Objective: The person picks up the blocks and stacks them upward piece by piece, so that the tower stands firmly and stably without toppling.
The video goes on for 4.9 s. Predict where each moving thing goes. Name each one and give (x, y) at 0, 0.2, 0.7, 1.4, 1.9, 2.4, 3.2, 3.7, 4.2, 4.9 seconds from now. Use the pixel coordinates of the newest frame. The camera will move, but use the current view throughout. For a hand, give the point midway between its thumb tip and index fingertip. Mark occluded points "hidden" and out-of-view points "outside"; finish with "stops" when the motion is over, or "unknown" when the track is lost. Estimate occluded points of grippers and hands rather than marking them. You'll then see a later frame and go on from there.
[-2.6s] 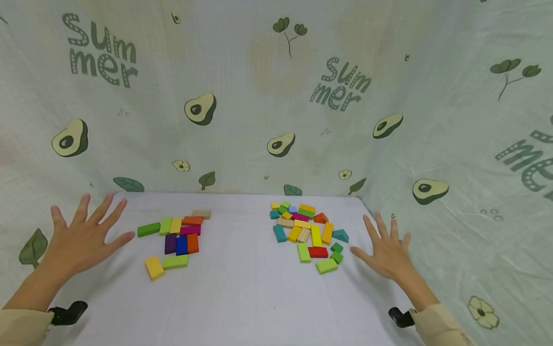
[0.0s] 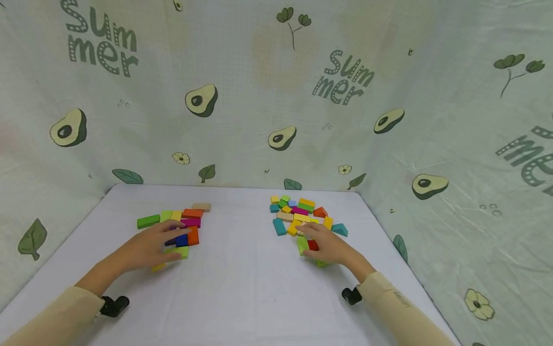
light green block: (179, 253) (179, 253) (180, 254) (188, 258) (202, 255) (220, 254) (229, 252) stops
light green block: (302, 245) (302, 245) (303, 246) (302, 247) (295, 249) (276, 252) (246, 252) (243, 252) stops
left hand: (183, 247) (181, 256) (183, 261) (188, 266) (203, 262) (222, 260) (232, 257) stops
right hand: (301, 244) (301, 247) (302, 249) (301, 251) (293, 252) (273, 256) (245, 255) (244, 256) (240, 256) (267, 234)

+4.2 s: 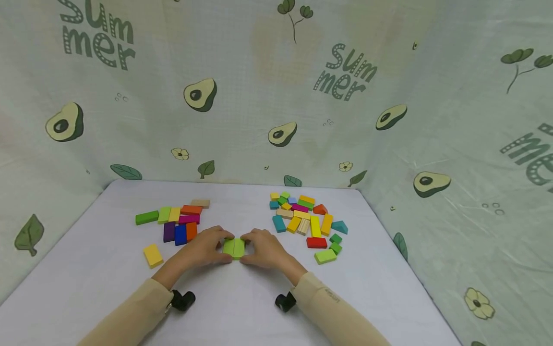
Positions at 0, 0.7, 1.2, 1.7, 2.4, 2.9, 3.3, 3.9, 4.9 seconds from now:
teal rectangular block: (279, 223) (279, 223) (278, 225) (277, 231) (257, 247) (249, 248) stops
right hand: (239, 253) (266, 232) (276, 229) (275, 235) (253, 251) (243, 253) (242, 251) (242, 251) (293, 232)

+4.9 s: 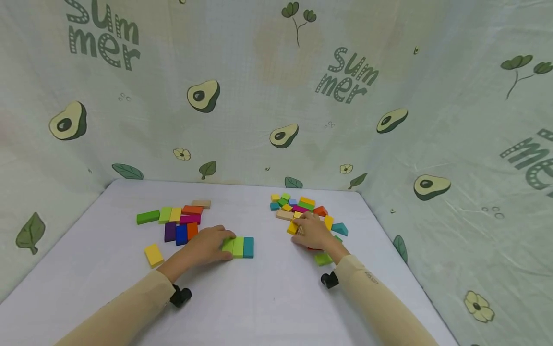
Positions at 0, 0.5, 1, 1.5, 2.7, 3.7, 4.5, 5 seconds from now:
golden yellow block: (293, 228) (290, 230) (273, 241) (260, 247) stops
orange rectangular block: (193, 231) (193, 231) (193, 231) (193, 231) (193, 231) (193, 234) (200, 233) (213, 230)
left hand: (234, 251) (233, 252) (234, 251) (234, 251) (234, 250) (194, 240) (202, 238) (210, 232)
right hand: (294, 233) (290, 234) (272, 245) (258, 252) (252, 252) (257, 251) stops

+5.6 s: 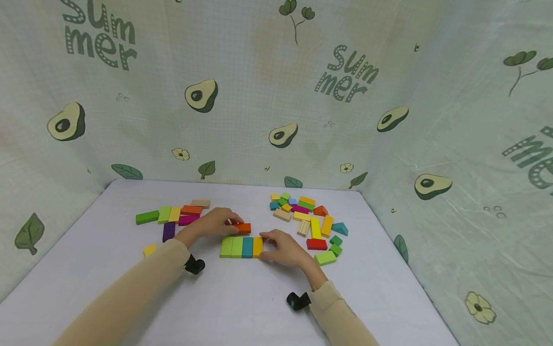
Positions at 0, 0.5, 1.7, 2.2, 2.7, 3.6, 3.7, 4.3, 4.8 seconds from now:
orange rectangular block: (242, 229) (251, 233) stops
magenta block: (188, 219) (188, 219) (188, 219) (188, 219) (195, 221) (206, 224) (213, 225) (232, 232) (235, 233)
left hand: (240, 230) (249, 234) (250, 234) (251, 234) (208, 219) (206, 225) (212, 226) (231, 232) (235, 236)

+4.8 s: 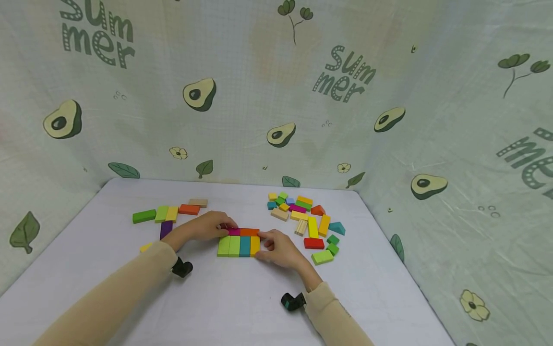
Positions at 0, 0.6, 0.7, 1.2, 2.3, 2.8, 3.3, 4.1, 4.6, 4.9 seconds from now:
dark blue block: hidden hidden hidden hidden (181, 244) (187, 247) (211, 251) (243, 263) (246, 262) (248, 262)
left hand: (232, 235) (234, 236) (234, 236) (212, 235) (181, 249) (186, 250) (212, 255) (244, 269) (246, 267) (248, 266)

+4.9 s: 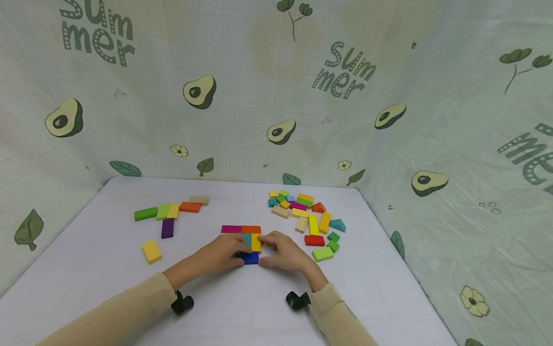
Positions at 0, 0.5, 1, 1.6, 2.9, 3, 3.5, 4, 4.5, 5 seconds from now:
dark purple block: (168, 229) (168, 229) (168, 229) hidden (178, 235) (180, 236) (203, 244) (220, 254) (225, 257) (229, 257)
left hand: (249, 263) (250, 261) (251, 262) (202, 232) (176, 239) (178, 239) (201, 249) (220, 259) (225, 262) (228, 261)

